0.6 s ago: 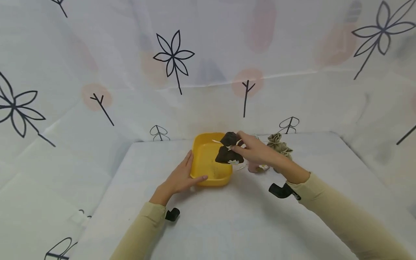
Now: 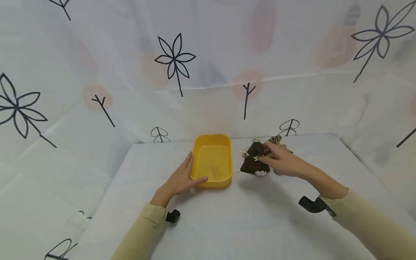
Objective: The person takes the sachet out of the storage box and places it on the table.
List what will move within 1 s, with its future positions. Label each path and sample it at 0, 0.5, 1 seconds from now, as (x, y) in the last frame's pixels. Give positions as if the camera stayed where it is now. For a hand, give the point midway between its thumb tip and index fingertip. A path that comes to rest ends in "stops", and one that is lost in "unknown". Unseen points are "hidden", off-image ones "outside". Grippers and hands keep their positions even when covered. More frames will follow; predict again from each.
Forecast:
dark brown drawstring sachet: (255, 161) (269, 175) (276, 182)
right hand: (265, 156) (277, 165) (284, 173)

